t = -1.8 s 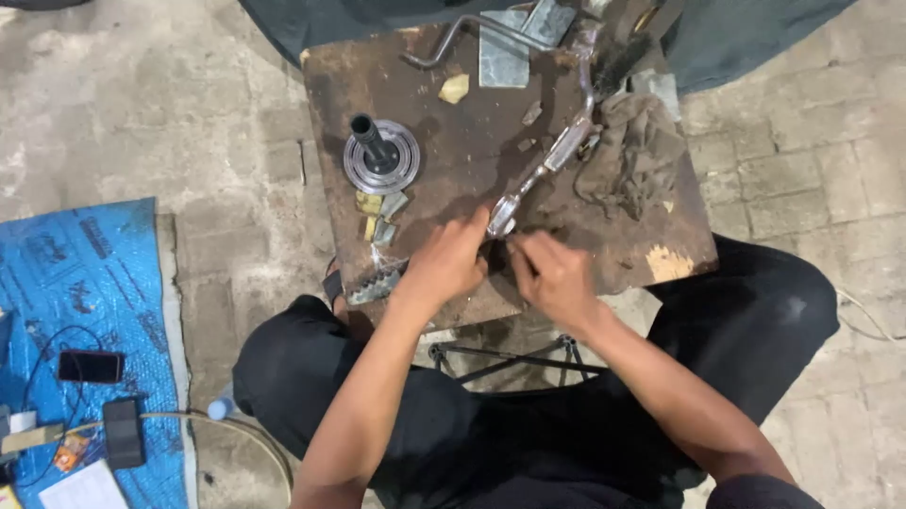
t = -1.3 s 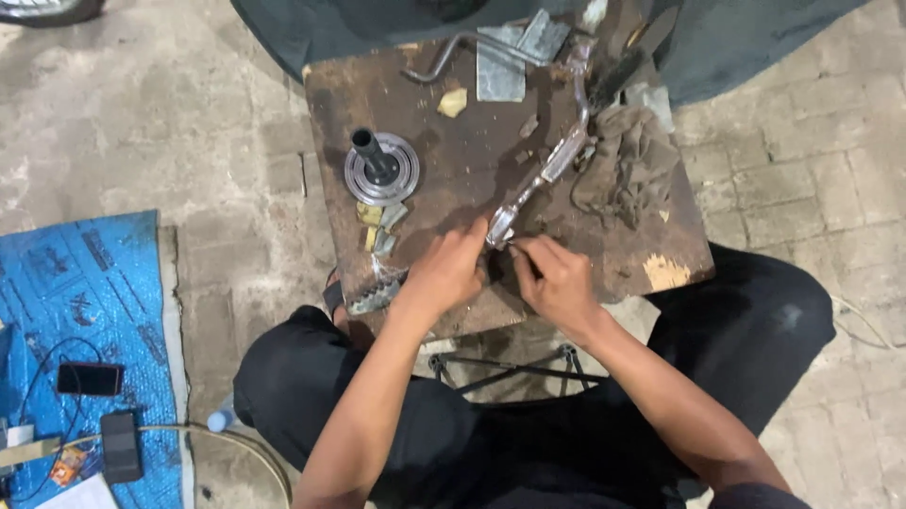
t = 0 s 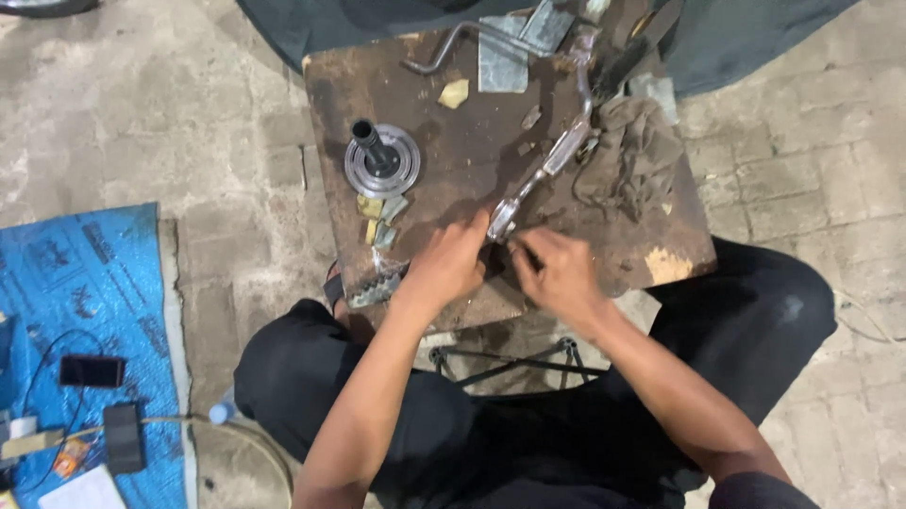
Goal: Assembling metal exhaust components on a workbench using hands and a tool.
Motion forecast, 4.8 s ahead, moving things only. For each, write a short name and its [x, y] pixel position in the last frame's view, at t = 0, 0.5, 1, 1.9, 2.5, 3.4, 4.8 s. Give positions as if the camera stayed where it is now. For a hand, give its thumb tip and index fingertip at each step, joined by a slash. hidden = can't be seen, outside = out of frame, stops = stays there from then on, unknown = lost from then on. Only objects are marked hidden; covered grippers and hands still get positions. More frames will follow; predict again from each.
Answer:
right hand: [514, 249]/[513, 248] [511, 250]/[510, 246] [523, 233]/[525, 232] [515, 242]/[513, 241] [508, 249]/[510, 245] [518, 245]/[521, 246] [511, 257]/[520, 242]

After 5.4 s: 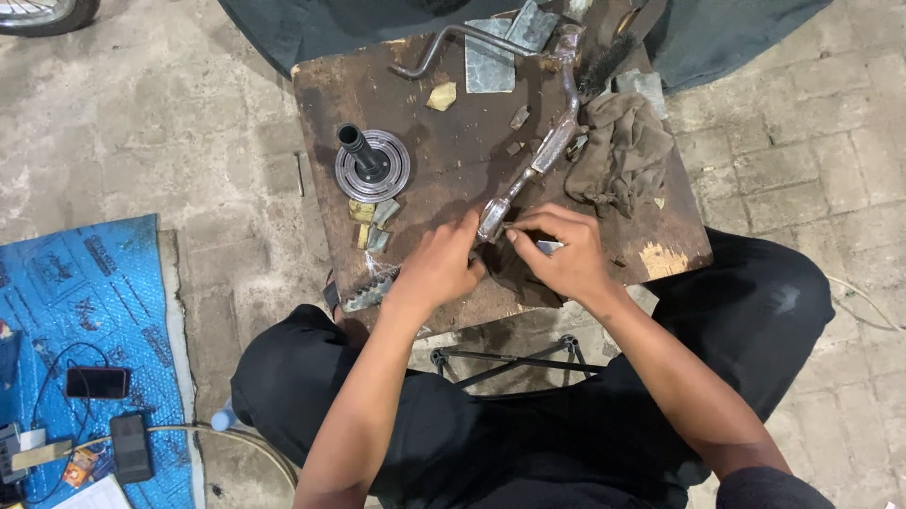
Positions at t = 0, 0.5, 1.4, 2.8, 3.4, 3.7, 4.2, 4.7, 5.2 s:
small flat silver tool: [535, 242] [518, 238] [554, 235] [511, 232] stops
right hand: [510, 230]/[509, 233] [504, 238]/[499, 233] [532, 235]/[533, 227] [518, 242]/[515, 237] [512, 245]/[512, 244] [520, 240]/[517, 239] [515, 244]/[513, 244] [515, 245]/[511, 245] [520, 239]/[522, 245]

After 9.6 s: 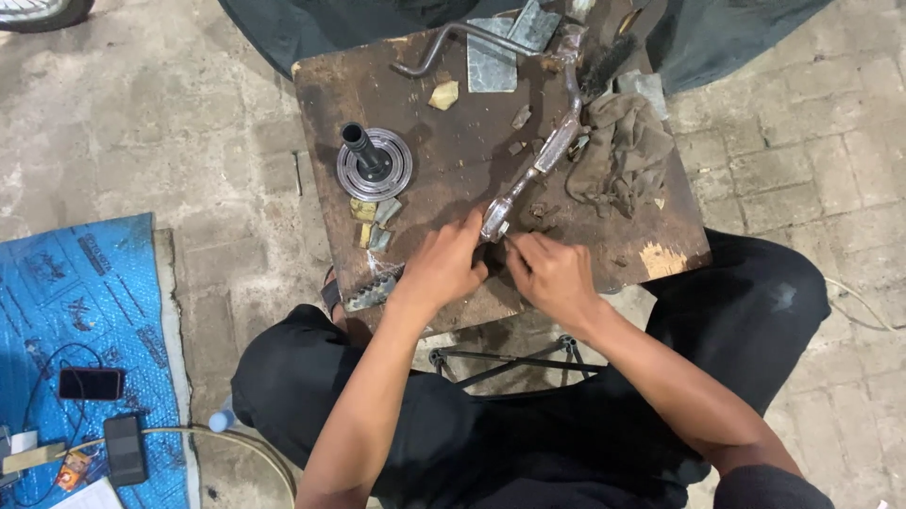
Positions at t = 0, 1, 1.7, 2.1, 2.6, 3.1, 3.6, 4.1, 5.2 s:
small flat silver tool: [505, 235] [527, 243] hidden hidden hidden hidden hidden hidden [527, 244]
right hand: [513, 244]/[513, 249] [542, 213]/[541, 205] [507, 239]/[503, 243] [508, 239]/[502, 244] [519, 237]/[513, 239] [514, 230]/[510, 232] [503, 242]/[501, 243] [508, 230]/[508, 236] [540, 246]/[539, 235]

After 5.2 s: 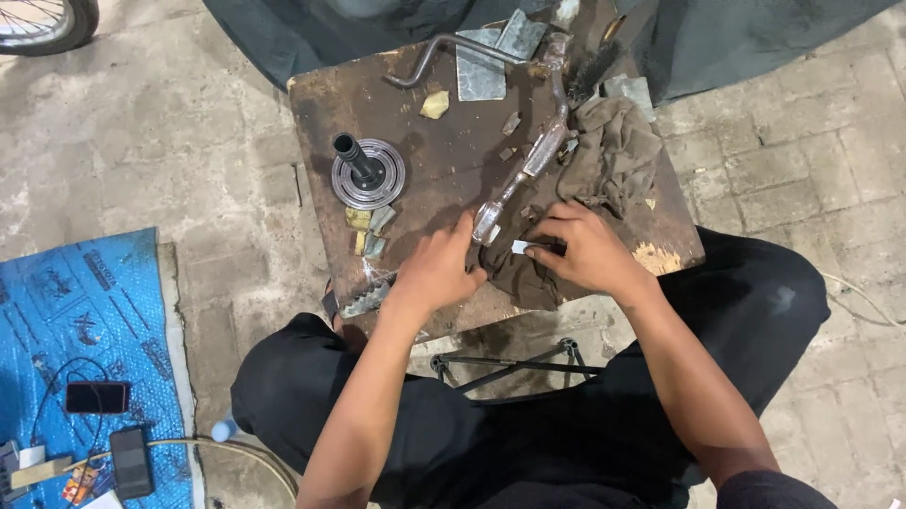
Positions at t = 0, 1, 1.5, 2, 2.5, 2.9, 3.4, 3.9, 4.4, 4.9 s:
left hand: [478, 276]/[467, 216] [474, 274]/[467, 215] [475, 275]/[471, 216] [477, 275]/[471, 216] [479, 278]/[473, 217] [479, 277]/[471, 216] [489, 285]/[471, 218] [493, 291]/[471, 222] stops
right hand: [533, 249]/[532, 238] [505, 238]/[498, 228] [497, 252]/[495, 244] [495, 253]/[494, 243] [498, 246]/[501, 234] [488, 256]/[491, 246] [493, 256]/[494, 244] [495, 252]/[500, 244] [506, 245]/[506, 235] [504, 241]/[503, 233]

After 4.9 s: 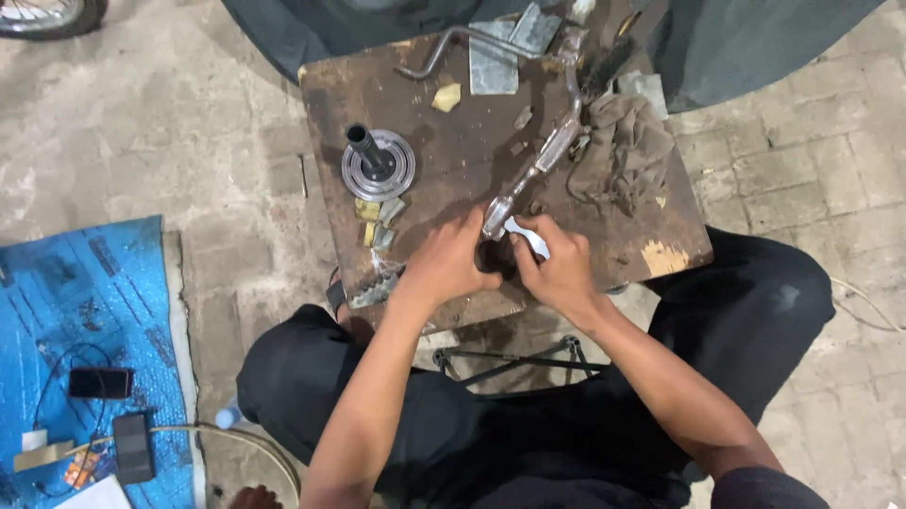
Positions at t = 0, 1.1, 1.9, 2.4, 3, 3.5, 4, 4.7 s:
small flat silver tool: [528, 238] [526, 239] [521, 243] [521, 244] [532, 236] [533, 227] [531, 234] [528, 212]
right hand: [514, 234]/[513, 226] [510, 244]/[507, 233] [504, 248]/[503, 243] [506, 246]/[504, 245] [518, 235]/[520, 228] [520, 228]/[522, 218] [515, 237]/[511, 226] [515, 216]/[512, 203]

